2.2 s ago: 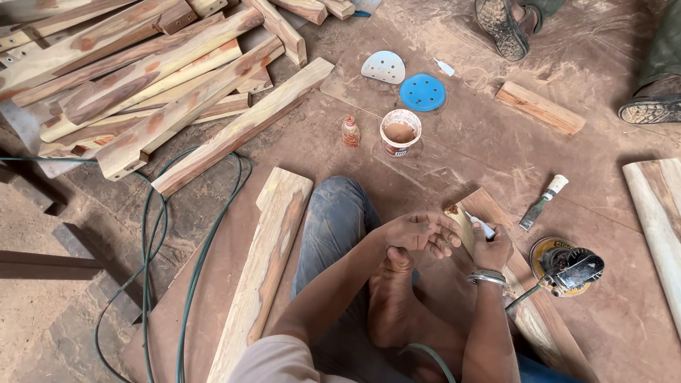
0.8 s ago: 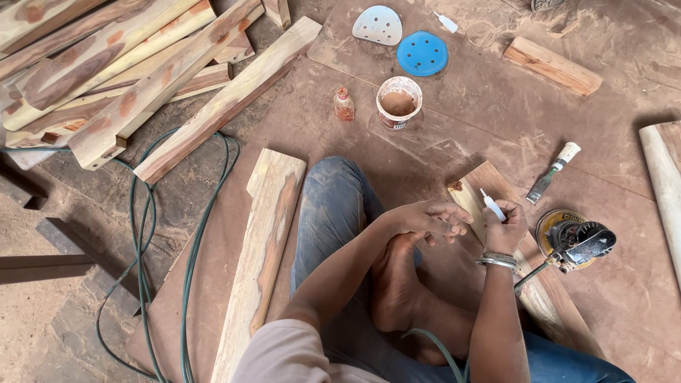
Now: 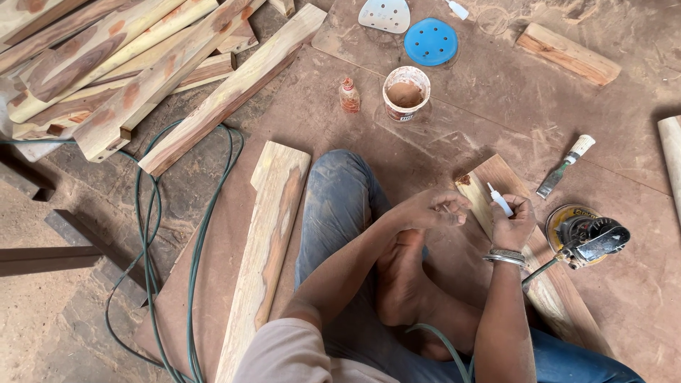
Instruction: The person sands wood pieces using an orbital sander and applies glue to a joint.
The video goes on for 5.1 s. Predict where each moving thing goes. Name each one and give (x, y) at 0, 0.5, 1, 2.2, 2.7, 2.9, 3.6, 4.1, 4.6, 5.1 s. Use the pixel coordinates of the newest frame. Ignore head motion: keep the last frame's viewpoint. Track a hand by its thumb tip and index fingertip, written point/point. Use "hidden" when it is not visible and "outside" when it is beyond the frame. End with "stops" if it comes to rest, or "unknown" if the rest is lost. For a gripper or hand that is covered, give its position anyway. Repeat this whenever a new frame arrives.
small white glue bottle: (500, 201) (498, 199) (503, 202) (450, 195) (433, 192) (434, 192) (441, 200) (433, 191) (436, 193) (407, 132)
left hand: (463, 222)/(470, 207) (464, 210)/(465, 203) (459, 204)/(457, 196) (448, 208)/(448, 197) (439, 200)/(432, 194) (438, 203)/(431, 198) (439, 210)/(433, 199) (436, 203)/(427, 194) (440, 204)/(435, 185) (407, 143)/(404, 129)
right hand: (495, 202)/(504, 199) (494, 204)/(505, 197) (498, 207)/(503, 197) (455, 204)/(459, 199) (430, 217)/(426, 209) (432, 218)/(429, 209) (444, 220)/(439, 209) (436, 217)/(434, 204) (437, 214)/(436, 199) (458, 216)/(451, 208)

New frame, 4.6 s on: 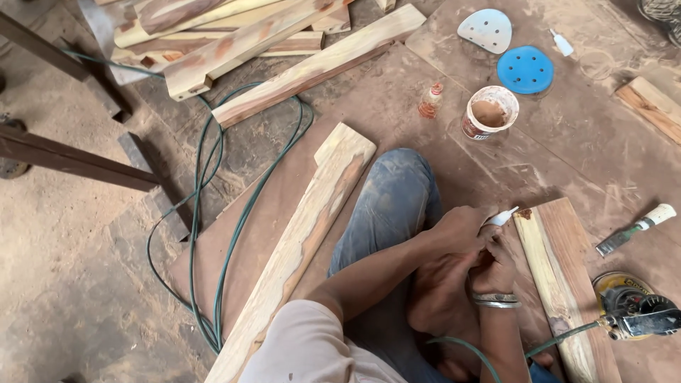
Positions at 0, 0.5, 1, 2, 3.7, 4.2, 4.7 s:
small white glue bottle: (500, 218) (484, 150) (455, 110) (471, 138) (507, 134) stops
yellow and black orbital sander: (634, 306) (634, 306) (634, 306) (634, 306) (644, 265) (622, 239) (599, 211)
left hand: (498, 231)/(496, 211) (477, 162)/(478, 147) (444, 121)/(440, 114) (451, 136)/(450, 126) (459, 154)/(455, 151) (477, 160)/(470, 158) (482, 165)/(473, 163)
right hand: (488, 240)/(491, 226) (510, 248)/(504, 238) (514, 237)/(506, 228) (513, 233)/(507, 225) (658, 252)/outside unknown

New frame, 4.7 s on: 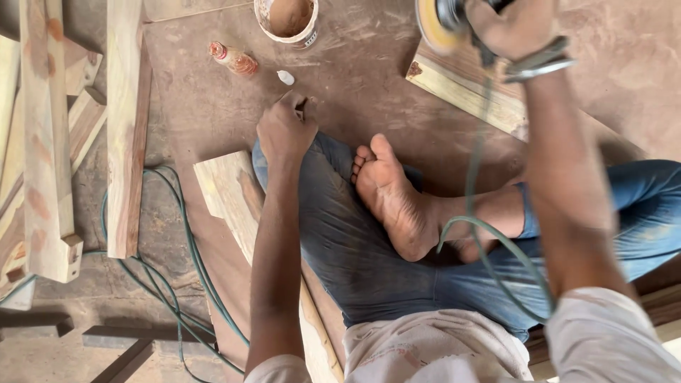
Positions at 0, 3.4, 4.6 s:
yellow and black orbital sander: (458, 18) (438, 60) (453, 26)
left hand: (312, 100)/(304, 105) (444, 23)/(439, 27) (457, 20)/(460, 22)
right hand: (479, 9)/(487, 2) (436, 58)/(446, 49) outside/(463, 7)

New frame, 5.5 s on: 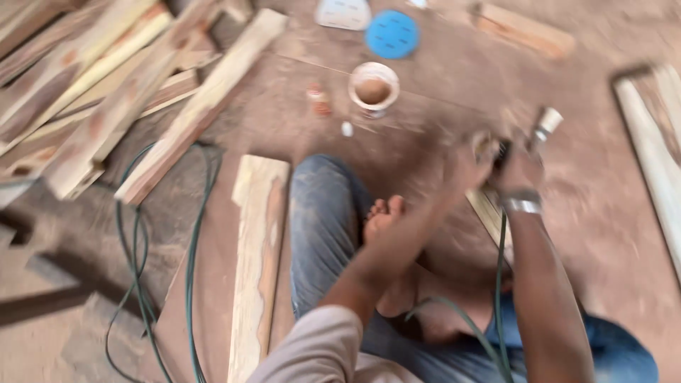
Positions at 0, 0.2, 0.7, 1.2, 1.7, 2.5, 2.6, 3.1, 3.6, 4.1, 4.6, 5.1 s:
small white glue bottle: (347, 129) (347, 129) (347, 129) (323, 136) (406, 135) (425, 144) stops
yellow and black orbital sander: (503, 156) (485, 188) (481, 197) (475, 211) (481, 191) (484, 190) (483, 188) (485, 188) (484, 187) (484, 189) stops
left hand: (495, 146)/(485, 132) (447, 173)/(438, 159) (334, 142)/(304, 138) (331, 138)/(317, 131) (406, 144)/(407, 129) (419, 154)/(422, 136) stops
right hand: (489, 162)/(512, 136) (482, 198)/(501, 162) (477, 209)/(503, 177) (470, 221)/(498, 186) (475, 202)/(499, 169) stops

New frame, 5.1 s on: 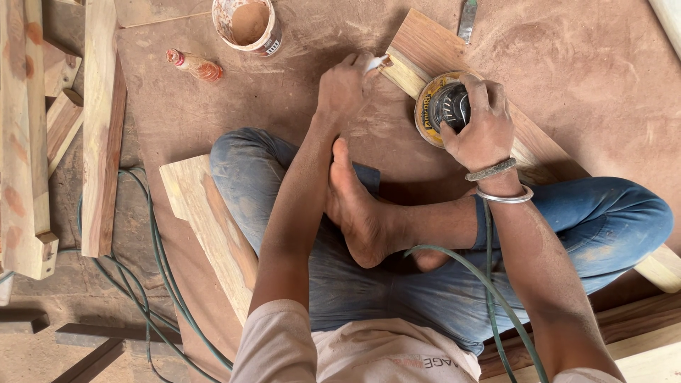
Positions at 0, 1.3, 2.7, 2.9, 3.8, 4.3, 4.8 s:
small white glue bottle: (373, 64) (377, 74) (375, 76) (377, 75) (344, 37) (342, 40) (337, 42)
yellow and black orbital sander: (447, 109) (450, 110) (450, 112) (449, 113) (459, 26) outside (435, 4)
left hand: (371, 74)/(368, 57) (372, 86)/(370, 66) (370, 88)/(368, 69) (371, 88)/(368, 71) (341, 43)/(345, 41) (335, 41)/(340, 39) (333, 43)/(341, 44)
right hand: (445, 125)/(463, 75) (448, 127)/(465, 77) (449, 129)/(464, 80) (447, 128)/(464, 81) (450, 40)/(501, 9) outside (434, 31)/outside

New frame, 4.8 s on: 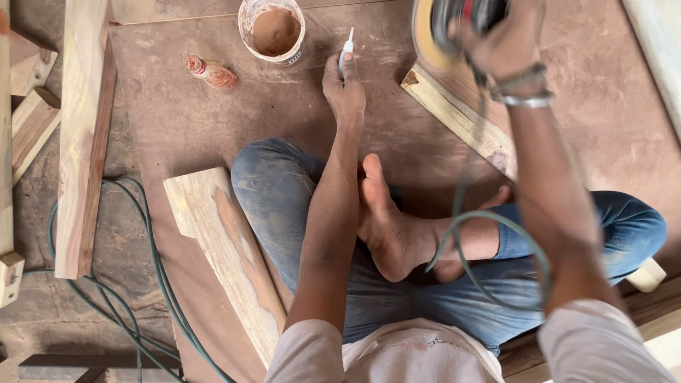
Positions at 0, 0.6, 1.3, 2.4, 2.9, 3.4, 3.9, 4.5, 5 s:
small white glue bottle: (347, 51) (341, 55) (342, 50) (397, 117) (386, 107) stops
yellow and black orbital sander: (460, 23) (430, 80) (428, 73) (423, 190) stops
clear plastic water bottle with red neck ring: hidden hidden hidden hidden hidden hidden hidden (527, 134) (564, 158)
left hand: (349, 53)/(353, 54) (342, 54)/(349, 56) (345, 55)/(349, 51) (401, 127)/(396, 94) (526, 293)/(524, 272) outside outside (518, 176)/(502, 121) (535, 196)/(542, 142)
right hand: (456, 49)/(475, 13) (434, 100)/(428, 58) (439, 96)/(438, 56) (549, 158)/(593, 131) (526, 139)/(559, 115) (504, 134)/(517, 119) (502, 121)/(514, 108) (542, 162)/(546, 121) (539, 199)/(615, 134)

